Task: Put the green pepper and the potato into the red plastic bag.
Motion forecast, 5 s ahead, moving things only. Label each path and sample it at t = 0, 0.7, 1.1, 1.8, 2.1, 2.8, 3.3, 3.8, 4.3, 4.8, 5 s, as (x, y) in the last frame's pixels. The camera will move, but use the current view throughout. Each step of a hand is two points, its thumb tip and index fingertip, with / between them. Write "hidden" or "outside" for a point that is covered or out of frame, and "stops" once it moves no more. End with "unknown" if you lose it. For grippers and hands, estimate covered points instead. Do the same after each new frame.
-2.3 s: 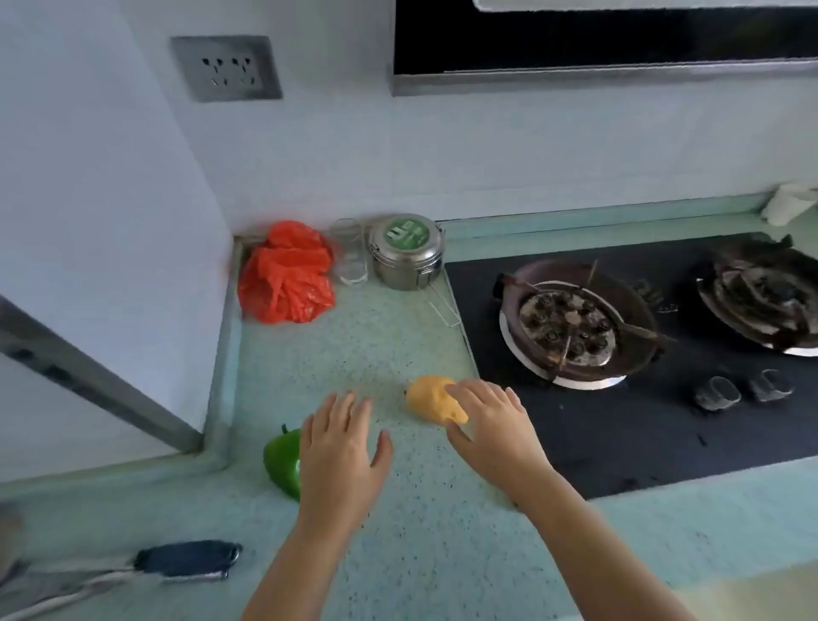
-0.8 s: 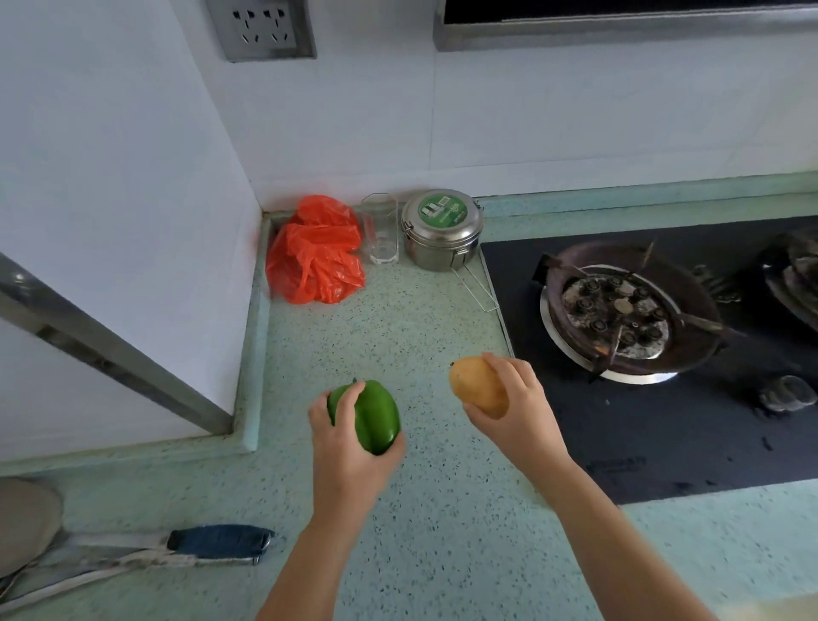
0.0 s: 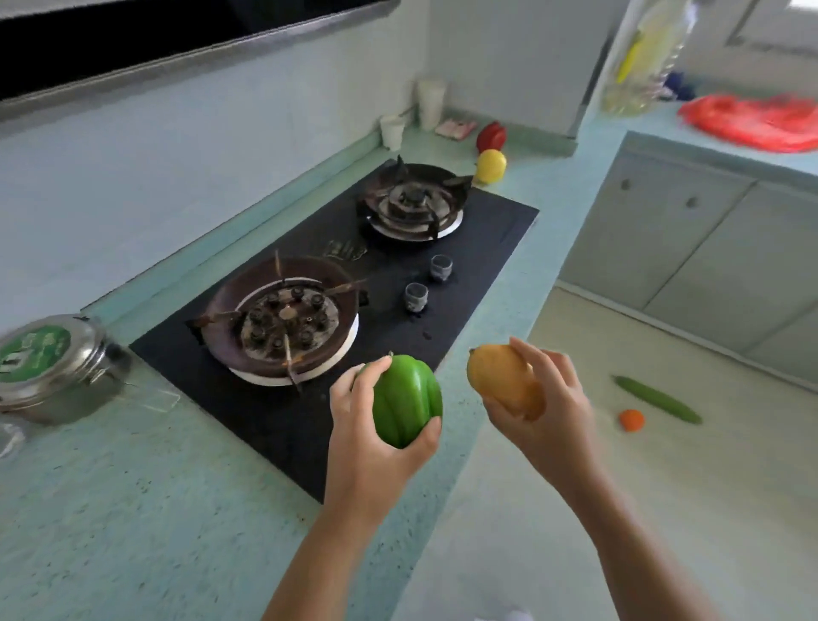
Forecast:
green bell pepper: (404, 401) outside outside (754, 180) (725, 166) (765, 98) (752, 92) (732, 94) (722, 103) (719, 112) (717, 113)
potato: (505, 380) outside outside outside (817, 167) outside (799, 97) (770, 93) (756, 97) (743, 107) (741, 109)
left hand: (443, 427)/(401, 356) outside outside (777, 191)/(768, 152) (747, 173)/(738, 139) (787, 102)/(788, 69) (774, 90)/(771, 65) (753, 87)/(749, 69) (746, 91)/(735, 79) (745, 100)/(735, 86) (745, 102)/(737, 86)
right hand: (486, 401)/(507, 341) outside outside outside (797, 172)/outside (813, 107)/outside (788, 96)/(814, 81) (762, 89)/(783, 79) (750, 93)/(767, 85) (740, 104)/(754, 97) (738, 105)/(751, 99)

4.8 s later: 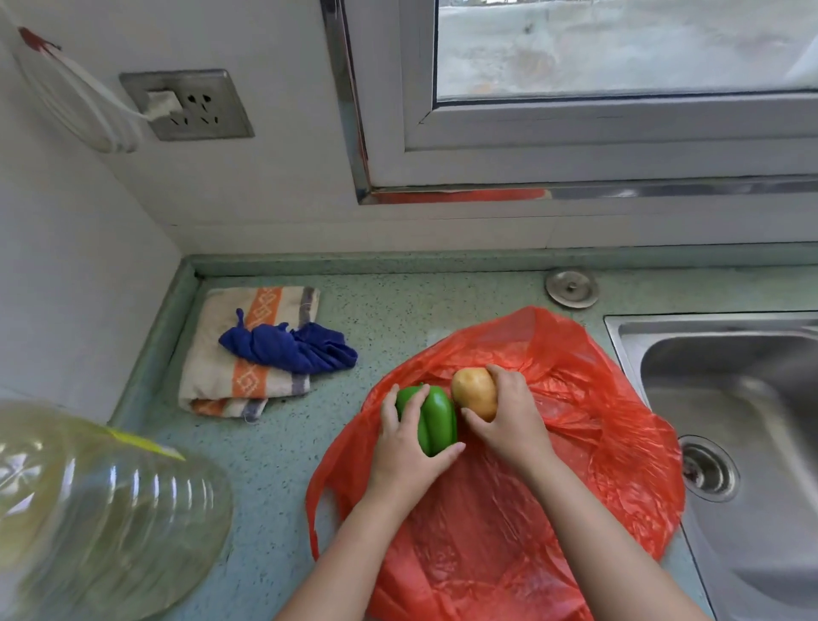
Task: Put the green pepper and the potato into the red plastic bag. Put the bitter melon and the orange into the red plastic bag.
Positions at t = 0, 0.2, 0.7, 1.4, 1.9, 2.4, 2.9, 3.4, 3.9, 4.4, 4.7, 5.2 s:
left hand: (466, 441)/(431, 378) (470, 443)/(436, 375) (467, 440)/(430, 376) (480, 506)/(463, 458) outside outside unknown
right hand: (464, 412)/(487, 365) (460, 410)/(484, 362) (462, 410)/(485, 361) (518, 491)/(527, 441) outside outside unknown

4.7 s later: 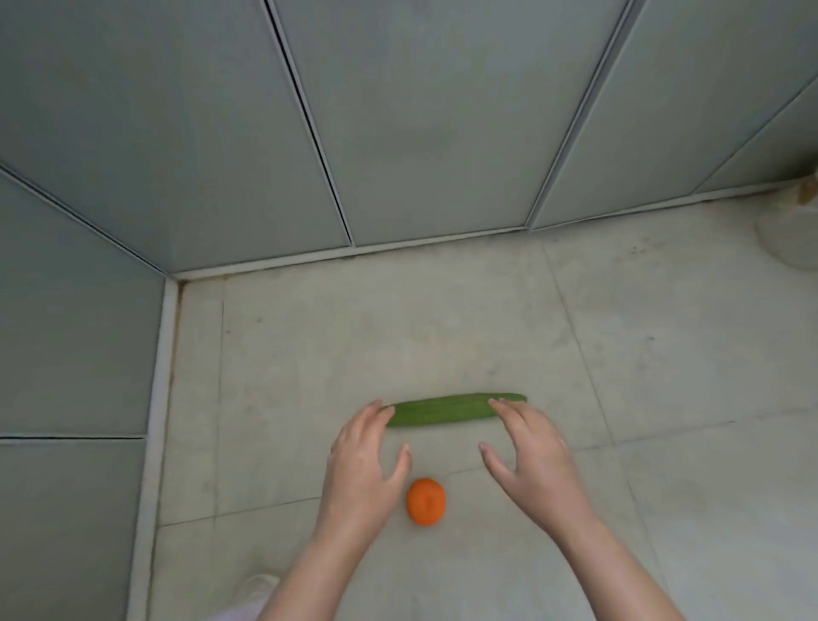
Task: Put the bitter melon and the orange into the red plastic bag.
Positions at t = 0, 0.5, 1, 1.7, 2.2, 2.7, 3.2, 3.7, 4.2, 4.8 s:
bitter melon: (447, 408) (447, 408) (447, 408) (444, 411) (447, 413) (446, 382) (426, 352) hidden hidden hidden
small orange: (426, 502) (426, 502) (426, 502) (428, 501) (430, 496) (409, 455) (357, 442) hidden hidden hidden
left hand: (407, 443)/(393, 416) (426, 454)/(418, 427) (443, 489)/(433, 450) (442, 517)/(431, 472) (445, 509)/(432, 468) (427, 465)/(404, 428) (388, 459)/(346, 399) unknown
right hand: (483, 443)/(492, 407) (459, 424)/(465, 395) (446, 414)/(443, 380) (452, 422)/(444, 391) (454, 422)/(447, 394) (448, 396)/(452, 367) (422, 383)/(444, 342) unknown

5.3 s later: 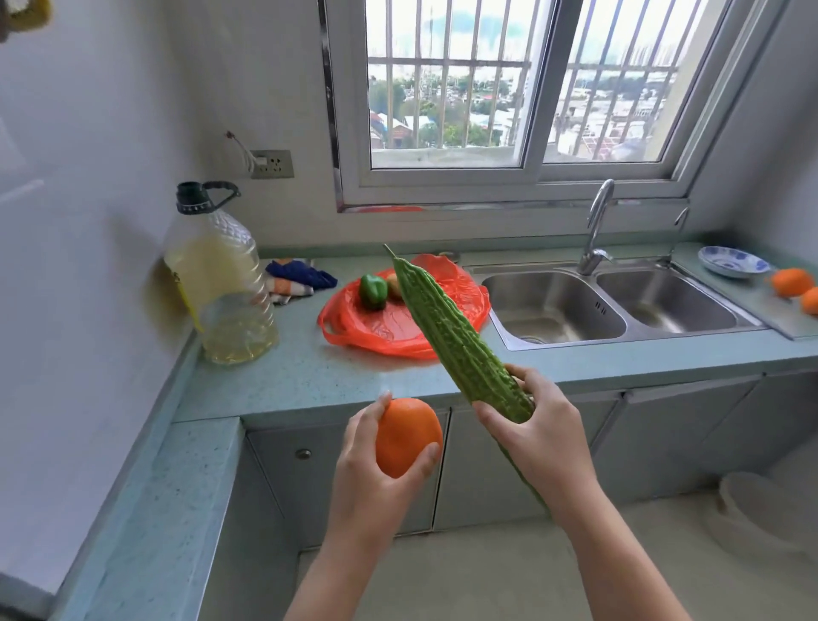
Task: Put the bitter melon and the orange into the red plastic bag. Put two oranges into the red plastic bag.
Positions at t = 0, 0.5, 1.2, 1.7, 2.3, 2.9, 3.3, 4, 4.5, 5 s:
bitter melon: (481, 374) (475, 307) (420, 306) (421, 310) stops
small orange: (406, 438) (438, 331) (379, 281) (386, 277) (404, 294) stops
left hand: (442, 450)/(396, 388) (464, 333)/(435, 299) (393, 280)/(374, 255) (399, 272)/(380, 255) (418, 289)/(401, 274) (417, 297)/(401, 280) (415, 297)/(402, 281) (422, 267)/(414, 262) (443, 269)/(440, 262) (535, 272)/(535, 262)
right hand: (476, 405)/(493, 366) (488, 327)/(492, 301) (423, 307)/(419, 288) (430, 308)/(416, 294) (434, 314)/(420, 299) (437, 309)/(430, 297) (435, 306)/(429, 295) (440, 276)/(441, 265) (462, 263)/(468, 256) (567, 265)/(573, 261)

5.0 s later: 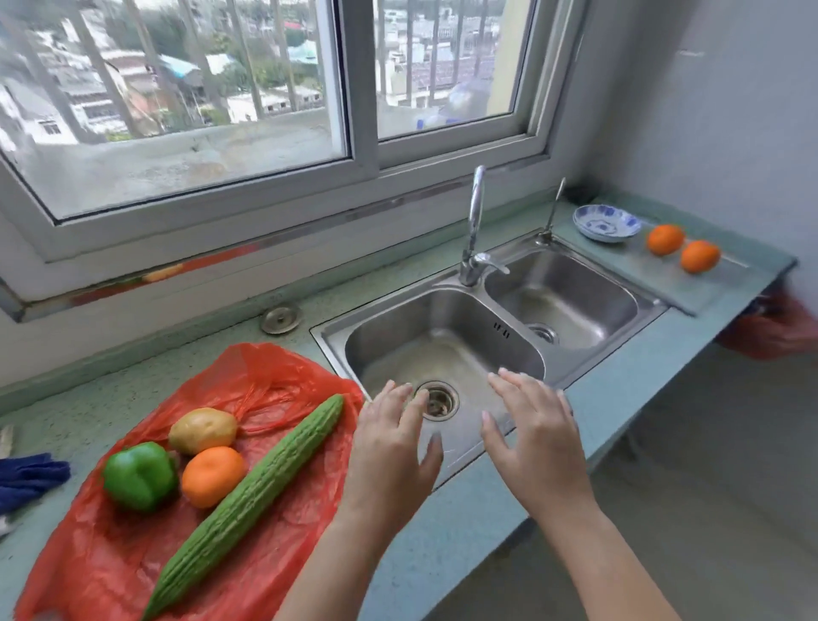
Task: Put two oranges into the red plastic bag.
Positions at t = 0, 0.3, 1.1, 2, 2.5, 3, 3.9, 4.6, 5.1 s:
round orange: (665, 239) (665, 239) (665, 239) (665, 239) (665, 239) (663, 240) (662, 237) (640, 274) (664, 396)
orange with green stem: (699, 256) (699, 256) (699, 256) (699, 256) (699, 256) (695, 255) (708, 243) (688, 251) (699, 353)
left hand: (434, 432)/(425, 393) (629, 411)/(611, 381) (760, 326)/(742, 311) (701, 247)/(684, 241) (685, 245)/(674, 230) (678, 238)/(658, 219) (685, 233)/(655, 218) (667, 269)/(636, 253) (699, 380)/(661, 384)
right hand: (487, 410)/(488, 378) (683, 392)/(674, 368) outside (739, 255)/(740, 245) (712, 247)/(713, 234) (695, 248)/(694, 235) (709, 235)/(707, 223) (696, 251)/(677, 230) (729, 368)/(681, 330)

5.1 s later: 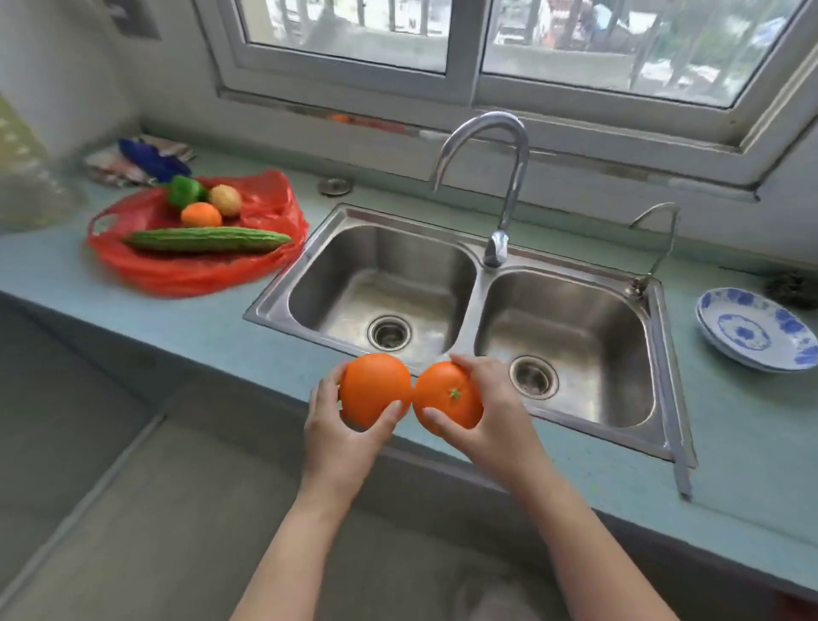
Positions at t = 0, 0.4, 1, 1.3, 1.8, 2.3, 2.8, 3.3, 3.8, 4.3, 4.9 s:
round orange: (374, 391) (147, 431) (57, 279) (53, 263) (36, 206) (120, 187) (159, 195) (167, 201) (165, 198) (163, 196) (129, 176)
orange with green stem: (447, 398) (253, 393) (158, 253) (140, 244) (81, 203) (169, 181) (222, 191) (225, 201) (227, 202) (222, 198) (198, 184)
left hand: (403, 404)/(356, 359) (176, 436)/(107, 406) (82, 284)/(26, 258) (73, 267)/(29, 240) (44, 208)/(31, 183) (129, 192)/(116, 169) (166, 201)/(159, 179) (175, 205)/(167, 183) (173, 203)/(163, 180) (172, 205)/(160, 177) (109, 187)/(114, 176)
right hand: (421, 414)/(444, 354) (229, 415)/(244, 351) (144, 263)/(158, 225) (128, 253)/(147, 219) (75, 213)/(103, 181) (167, 189)/(187, 166) (218, 197)/(241, 180) (221, 207)/(245, 191) (222, 209)/(250, 193) (218, 208)/(246, 189) (160, 208)/(174, 182)

